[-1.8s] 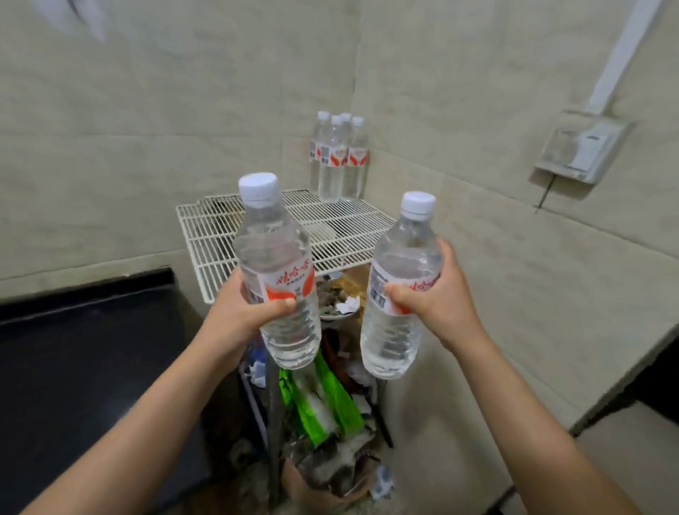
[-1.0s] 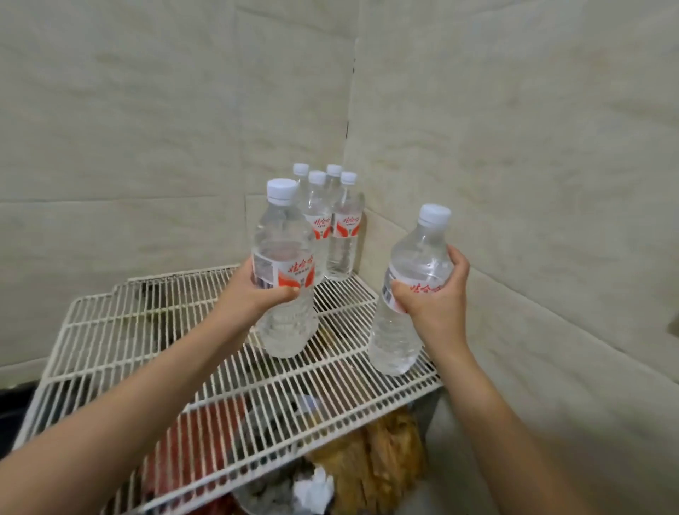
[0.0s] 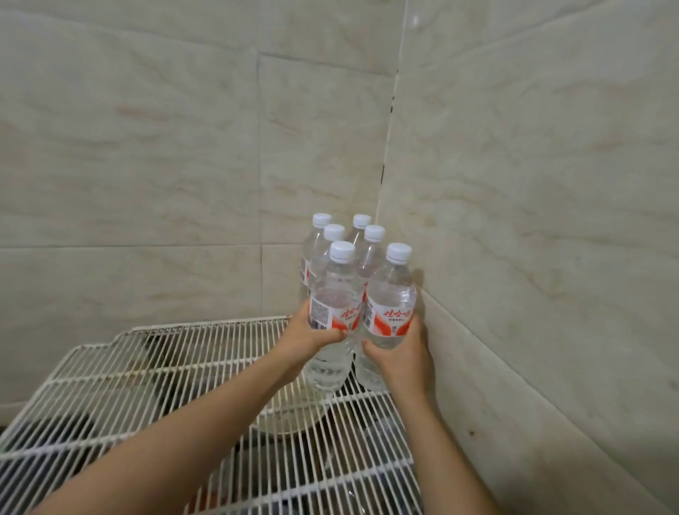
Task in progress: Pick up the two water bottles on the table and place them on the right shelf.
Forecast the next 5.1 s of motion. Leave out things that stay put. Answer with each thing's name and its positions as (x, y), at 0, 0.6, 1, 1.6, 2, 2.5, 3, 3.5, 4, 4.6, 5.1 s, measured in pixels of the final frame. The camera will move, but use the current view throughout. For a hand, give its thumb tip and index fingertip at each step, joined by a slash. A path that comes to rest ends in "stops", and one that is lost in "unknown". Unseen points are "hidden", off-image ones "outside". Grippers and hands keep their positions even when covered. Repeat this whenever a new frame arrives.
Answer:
left hand: (351, 338)/(341, 299) (348, 338)/(328, 288) (143, 385)/(119, 351) unknown
right hand: (357, 339)/(405, 300) (363, 334)/(421, 295) (268, 386)/(265, 369) outside unknown

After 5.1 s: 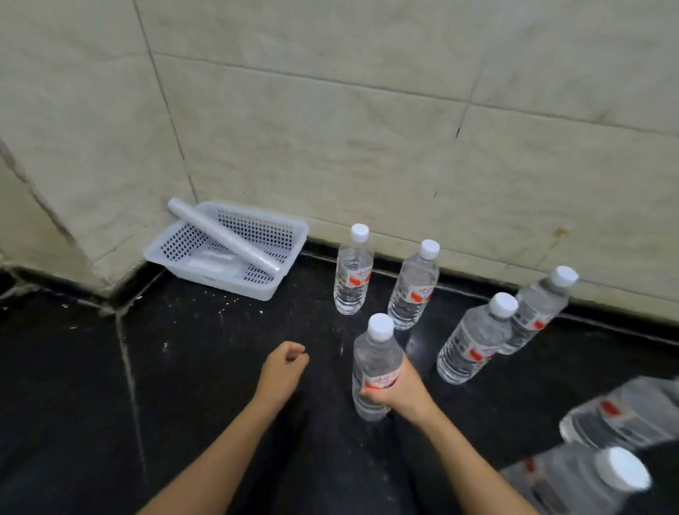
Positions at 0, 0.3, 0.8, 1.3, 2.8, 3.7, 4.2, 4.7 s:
clear water bottle with red label: (377, 367) (378, 364) (374, 395) outside hidden hidden hidden outside
clear water bottle with red label: (352, 270) (352, 270) (350, 293) outside hidden hidden outside outside
left hand: (305, 356)/(307, 351) (350, 304)/(323, 269) (359, 313)/(350, 286) outside/(436, 505) unknown
right hand: (362, 399)/(371, 351) (356, 382)/(379, 352) (347, 403)/(371, 385) outside unknown

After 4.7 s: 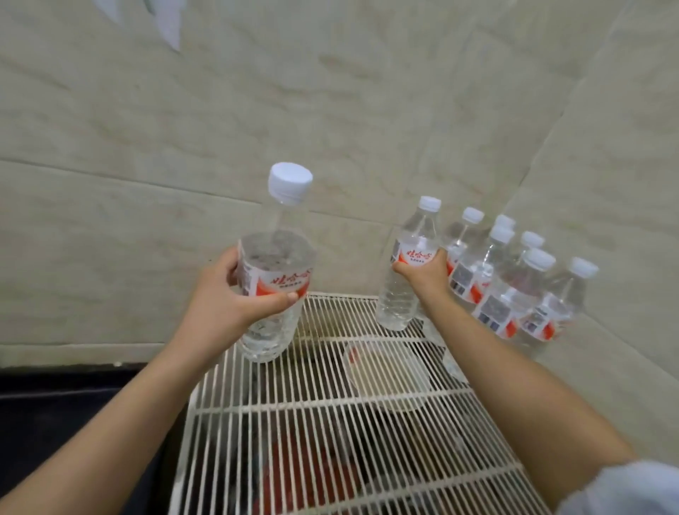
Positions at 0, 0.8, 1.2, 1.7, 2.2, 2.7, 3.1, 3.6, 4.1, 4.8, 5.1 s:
clear water bottle with red label: (275, 265) (380, 248) (384, 258) (384, 258) (384, 258) hidden hidden hidden hidden hidden hidden
left hand: (301, 300)/(278, 249) (394, 264)/(379, 238) (381, 288)/(351, 255) (242, 385)/(211, 358) unknown
right hand: (391, 264)/(424, 246) (414, 319)/(429, 299) (402, 349)/(411, 323) (364, 400)/(348, 380) outside unknown

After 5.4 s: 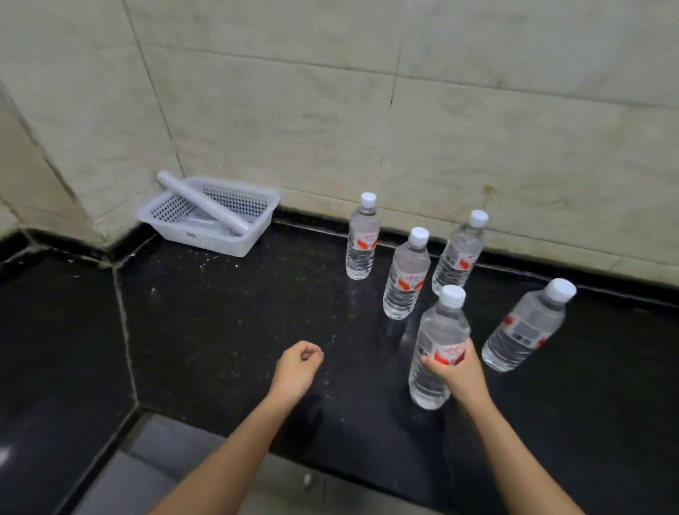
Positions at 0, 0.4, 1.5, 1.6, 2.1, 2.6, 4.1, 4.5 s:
clear water bottle with red label: (438, 347) (433, 351) (404, 413) (408, 460) outside hidden hidden hidden
clear water bottle with red label: (406, 274) (406, 274) (357, 330) (347, 354) outside outside hidden outside
left hand: (319, 352)/(323, 354) (380, 300)/(375, 285) (363, 365)/(368, 320) (350, 389)/(362, 344) outside outside outside outside
right hand: (422, 366)/(443, 336) (402, 356)/(447, 339) (373, 400)/(425, 411) (375, 440)/(430, 453) outside unknown

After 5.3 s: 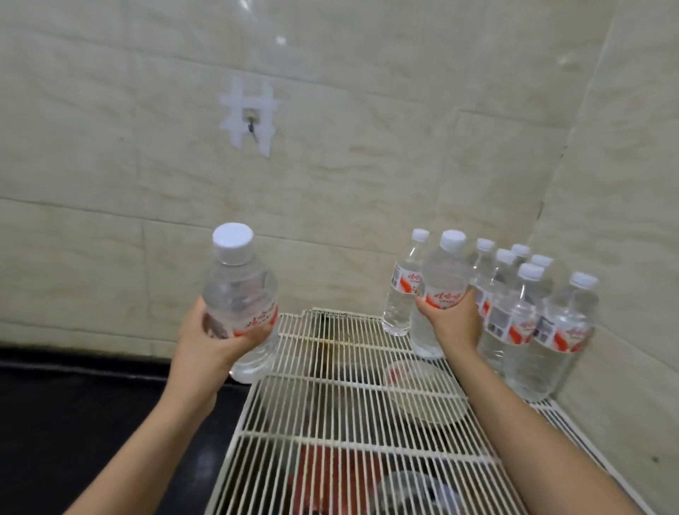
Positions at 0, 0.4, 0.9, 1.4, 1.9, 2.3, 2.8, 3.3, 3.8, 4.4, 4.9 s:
clear water bottle with red label: (440, 295) (444, 294) (448, 294) (454, 301) (454, 301) (454, 301) hidden hidden hidden hidden hidden
clear water bottle with red label: (242, 304) (240, 309) (355, 295) (426, 296) (423, 299) (423, 299) hidden hidden hidden hidden hidden
left hand: (282, 340)/(251, 287) (280, 347)/(243, 299) (367, 315)/(358, 290) (426, 311)/(420, 286) (361, 341)/(347, 316) (99, 489)/(92, 468) unknown
right hand: (414, 296)/(451, 280) (422, 288)/(452, 286) (411, 314)/(444, 309) (447, 354)/(459, 336) (419, 372)/(417, 356) (270, 417)/(257, 395) outside unknown

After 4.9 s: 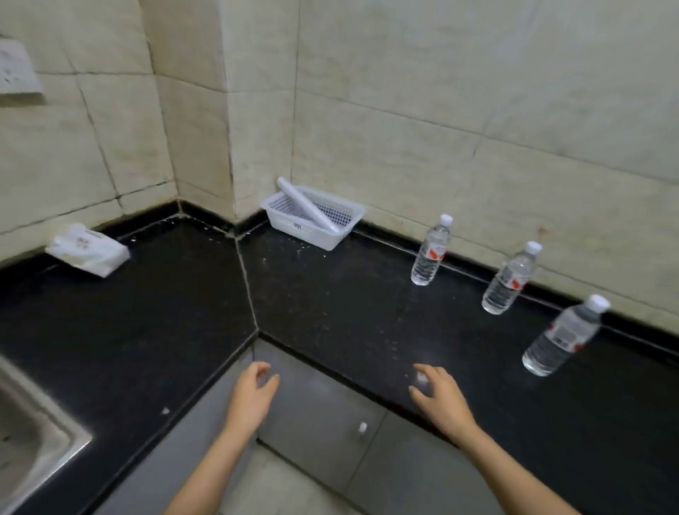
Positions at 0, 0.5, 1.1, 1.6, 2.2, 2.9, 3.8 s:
clear water bottle with red label: (431, 251) (431, 251) (431, 251) (432, 253) (425, 294) (476, 366) outside
clear water bottle with red label: (510, 278) (510, 278) (510, 278) (508, 279) (477, 298) (572, 439) hidden
left hand: (274, 379)/(270, 372) (373, 308)/(372, 302) (422, 282)/(411, 267) (441, 263)/(431, 246) (430, 309)/(427, 286) (481, 396)/(483, 366) outside
right hand: (409, 387)/(413, 364) (471, 338)/(479, 329) (502, 294)/(519, 298) (487, 281)/(512, 287) (459, 299)/(480, 308) (546, 434)/(582, 464) unknown

